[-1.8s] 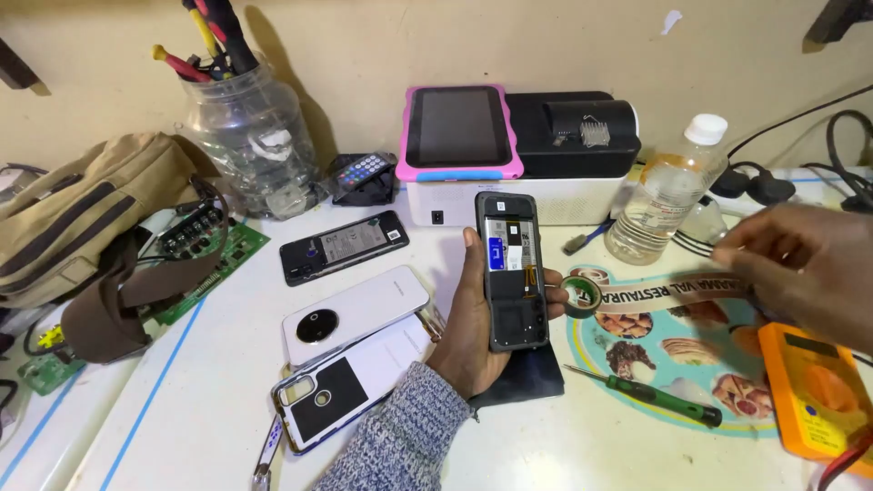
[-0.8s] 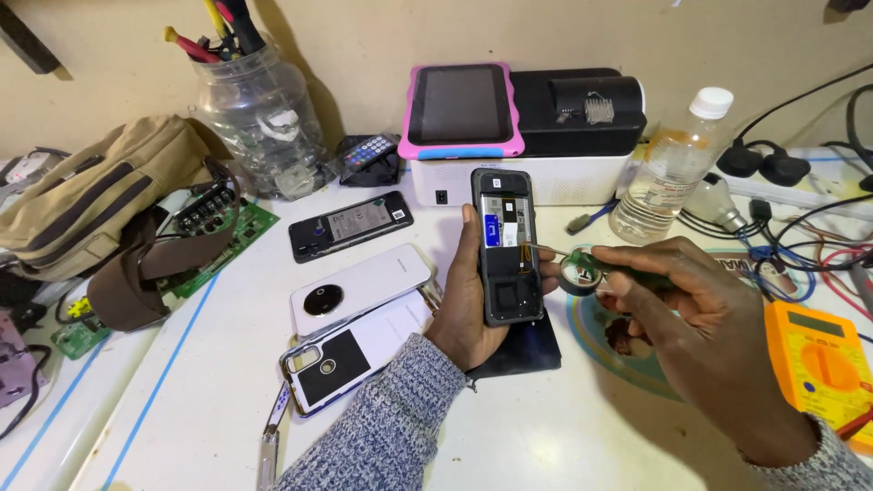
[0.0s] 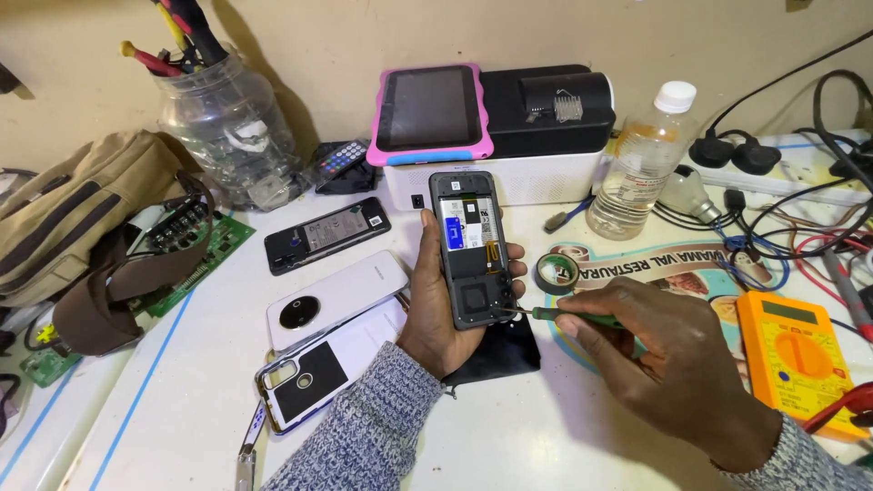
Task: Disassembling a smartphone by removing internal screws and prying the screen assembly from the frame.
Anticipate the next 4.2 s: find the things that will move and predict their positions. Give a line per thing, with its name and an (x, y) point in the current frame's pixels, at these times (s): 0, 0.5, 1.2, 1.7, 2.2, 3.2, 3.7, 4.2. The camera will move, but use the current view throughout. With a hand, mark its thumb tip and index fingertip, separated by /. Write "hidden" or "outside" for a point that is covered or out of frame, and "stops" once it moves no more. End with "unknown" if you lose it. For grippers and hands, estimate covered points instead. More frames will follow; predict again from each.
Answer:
green-handled screwdriver: (562, 315) (558, 313) (557, 309) (557, 308) (562, 308) (567, 299) (571, 302) (576, 304)
left hand: (423, 216)/(502, 229) (424, 216)/(500, 228) (439, 216)/(507, 237) (444, 216)/(507, 236) (438, 216)/(508, 236) (439, 220)/(514, 243) stops
right hand: (566, 328)/(562, 307) (558, 328)/(557, 304) (545, 315)/(544, 304) (557, 306)/(548, 308) (557, 312)/(545, 306) (560, 314)/(561, 290) (589, 312)/(556, 300) (584, 309)/(563, 304)

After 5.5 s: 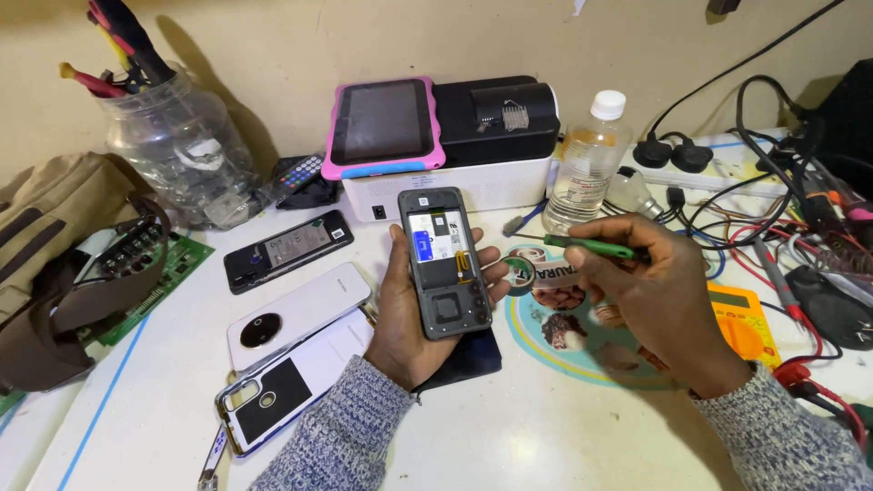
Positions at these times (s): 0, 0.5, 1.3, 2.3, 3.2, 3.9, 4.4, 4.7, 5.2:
black smartphone with exposed internals: (445, 263) (406, 252) (409, 255) (415, 252) (428, 252) stops
green-handled screwdriver: (576, 243) (531, 281) (524, 252) (526, 307) (518, 308) (516, 311) (515, 300) stops
left hand: (393, 231)/(479, 234) (357, 228)/(436, 219) (358, 229)/(438, 220) (364, 225)/(444, 221) (391, 220)/(454, 242) (390, 220)/(455, 227) (387, 223)/(452, 227) stops
right hand: (572, 253)/(572, 239) (537, 293)/(534, 266) (527, 272)/(514, 260) (523, 314)/(516, 300) (513, 306)/(510, 308) (508, 313)/(504, 323) (515, 302)/(514, 299) (527, 292)/(511, 297) (520, 314)/(510, 293)

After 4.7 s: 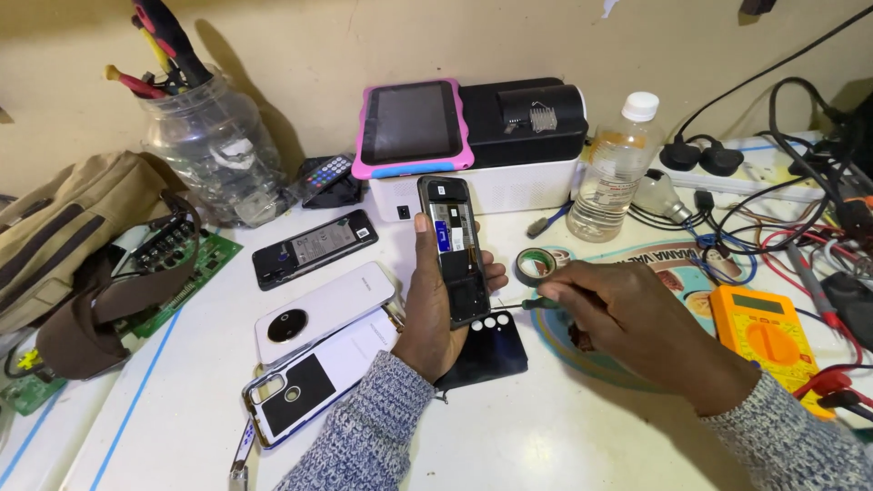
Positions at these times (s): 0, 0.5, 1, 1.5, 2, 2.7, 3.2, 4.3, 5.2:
black smartphone with exposed internals: (454, 251) (457, 254) (455, 255) (467, 262) (476, 265) (478, 256) (457, 256) stops
green-handled screwdriver: (546, 303) (549, 299) (562, 297) (598, 260) (624, 247) (623, 242) (551, 316) (530, 315) (548, 314)
left hand: (418, 223)/(479, 229) (420, 227)/(480, 232) (413, 228)/(479, 230) (417, 228)/(504, 242) (426, 233)/(514, 239) (429, 221)/(518, 233) (408, 223)/(497, 232) (417, 225)/(492, 237) (418, 226)/(492, 237)
right hand: (558, 294)/(541, 299) (551, 315)/(542, 295) (567, 307)/(555, 295) (609, 266)/(604, 254) (625, 255)/(626, 241) (627, 243)/(617, 232) (541, 326)/(540, 306) (547, 318)/(534, 339) (531, 312)/(538, 321)

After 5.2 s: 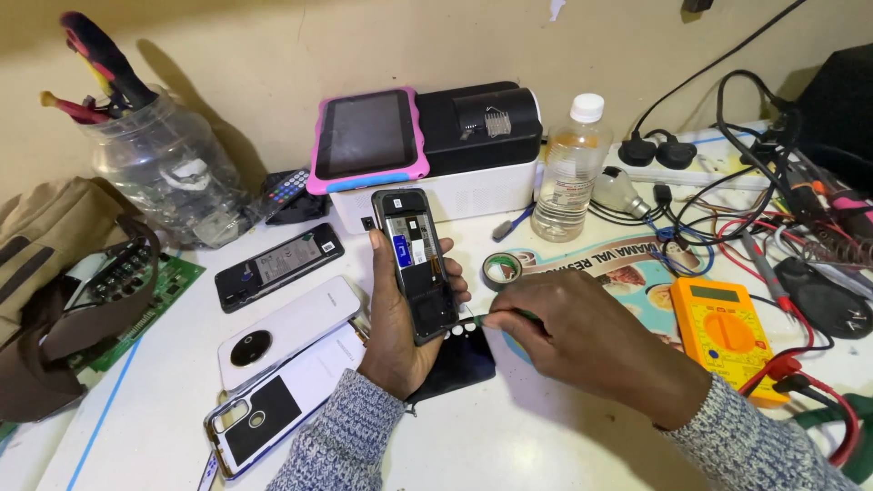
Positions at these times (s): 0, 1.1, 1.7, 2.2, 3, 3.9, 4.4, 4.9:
green-handled screwdriver: (505, 318) (499, 316) (503, 315) (514, 306) (542, 257) (525, 312) (485, 330) (482, 330)
right hand: (487, 317)/(496, 325) (488, 320)/(477, 295) (492, 309)/(503, 305) (513, 315)/(520, 305) (539, 259)/(516, 240) (545, 323)/(512, 312) (489, 339)/(477, 320) (487, 337)/(476, 321)

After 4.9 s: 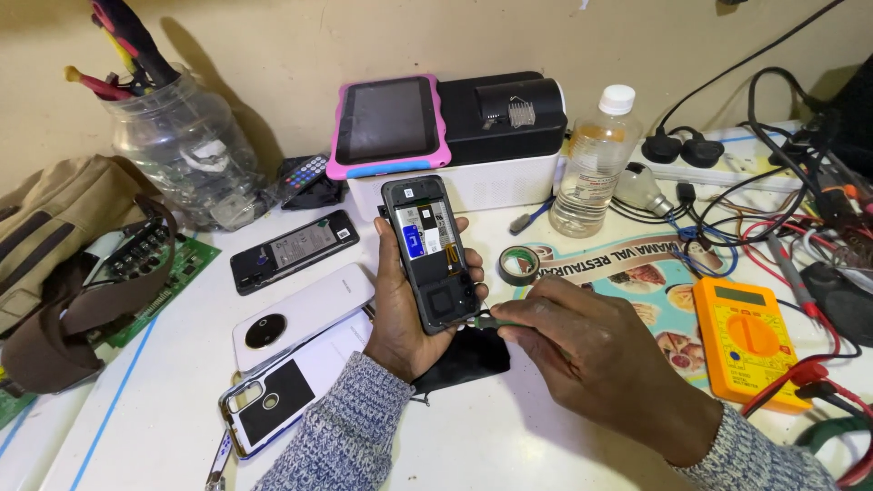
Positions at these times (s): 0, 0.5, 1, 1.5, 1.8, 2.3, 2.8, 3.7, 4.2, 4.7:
green-handled screwdriver: (502, 322) (508, 323) (499, 328) (493, 319) (501, 313) (508, 318) (500, 320) (517, 310) (524, 267) (462, 352)
right hand: (507, 329)/(496, 313) (493, 323)/(501, 330) (494, 328)/(478, 325) (485, 326)/(499, 329) (486, 331)/(497, 300) (505, 327)/(486, 322) (522, 330)/(481, 338) (520, 321)/(500, 308) (516, 279)/(500, 276) (458, 341)/(461, 333)

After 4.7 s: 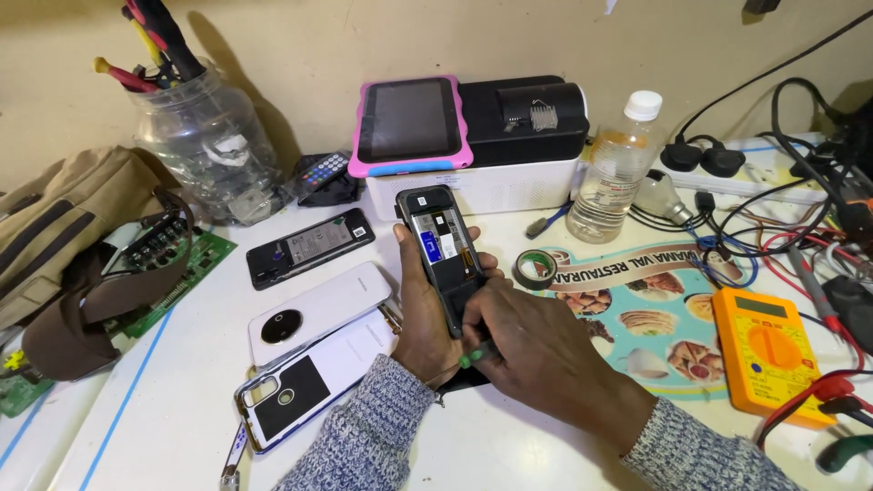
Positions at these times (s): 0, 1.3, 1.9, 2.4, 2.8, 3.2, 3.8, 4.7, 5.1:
green-handled screwdriver: (479, 353) (487, 344) (566, 259) (513, 330) (511, 331) (510, 326) (519, 318) stops
right hand: (475, 342)/(478, 334) (477, 347)/(484, 338) (564, 279)/(546, 230) (524, 345)/(507, 318) (520, 348)/(506, 319) (526, 336)/(496, 323) (506, 324)/(503, 298) (516, 325)/(511, 317) (522, 317)/(517, 320)

